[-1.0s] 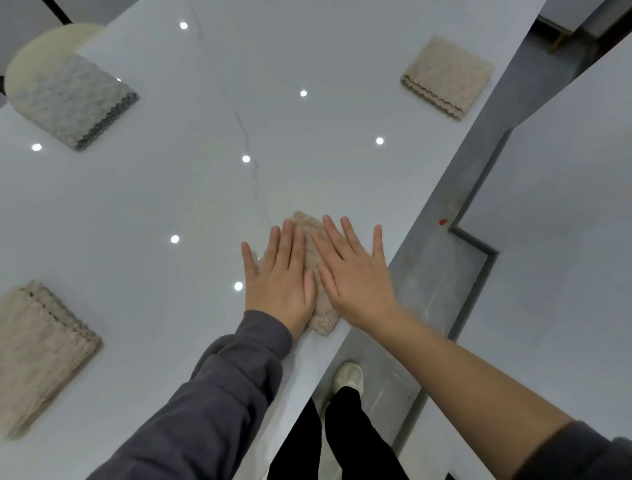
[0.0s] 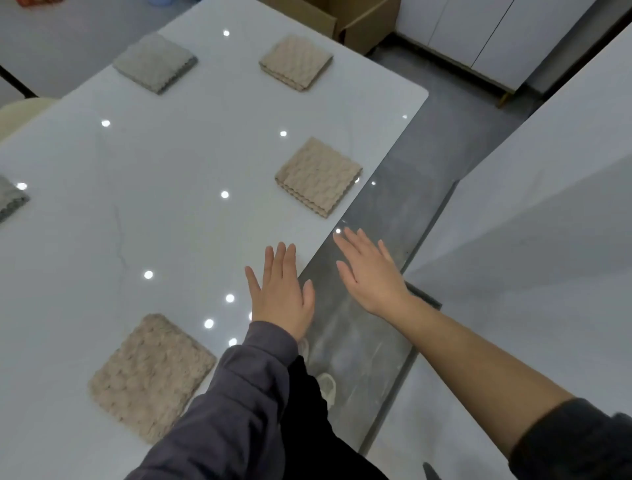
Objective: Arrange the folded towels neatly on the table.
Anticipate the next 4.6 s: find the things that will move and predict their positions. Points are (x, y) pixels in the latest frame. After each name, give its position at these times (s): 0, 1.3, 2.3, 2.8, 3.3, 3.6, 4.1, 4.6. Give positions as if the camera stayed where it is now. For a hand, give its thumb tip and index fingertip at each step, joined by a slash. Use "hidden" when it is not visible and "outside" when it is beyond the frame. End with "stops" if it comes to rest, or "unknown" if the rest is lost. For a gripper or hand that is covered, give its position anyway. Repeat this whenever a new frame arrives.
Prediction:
folded beige towel: (318, 176) (320, 166) (325, 165) (327, 167) (325, 163) (320, 174) stops
left hand: (303, 275)/(287, 243) (316, 179)/(285, 171) (301, 156)/(288, 136) (321, 163)/(326, 143) (311, 157)/(305, 132) (321, 179)/(304, 162) (326, 163)/(304, 146) (359, 147)/(339, 137)
right hand: (340, 259)/(337, 230) (337, 156)/(327, 129) (347, 163)/(349, 135) (329, 174)/(345, 154) (341, 164)/(348, 138) (324, 170)/(315, 154) (344, 155)/(330, 137) (379, 135)/(362, 114)

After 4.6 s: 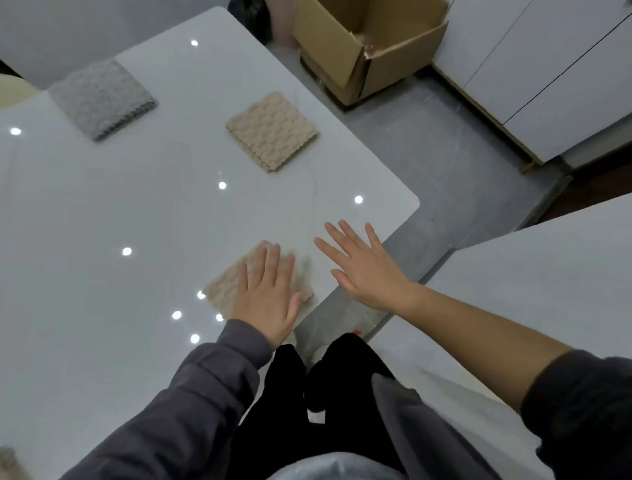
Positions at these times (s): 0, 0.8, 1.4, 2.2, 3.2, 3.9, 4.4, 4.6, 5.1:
left hand: (298, 293)/(286, 259) (350, 195)/(321, 181) (347, 162)/(317, 159) (318, 141)/(294, 157) (288, 128)/(268, 155) (254, 133)/(222, 143) (263, 126)/(240, 122) (264, 126)/(242, 122) (281, 144)/(257, 166)
right hand: (334, 269)/(320, 237) (377, 163)/(349, 153) (354, 123)/(327, 119) (289, 84)/(261, 86) (268, 117)/(242, 123) (296, 107)/(305, 120) (297, 123)/(310, 141) (299, 124)/(311, 141) (278, 107)/(260, 125)

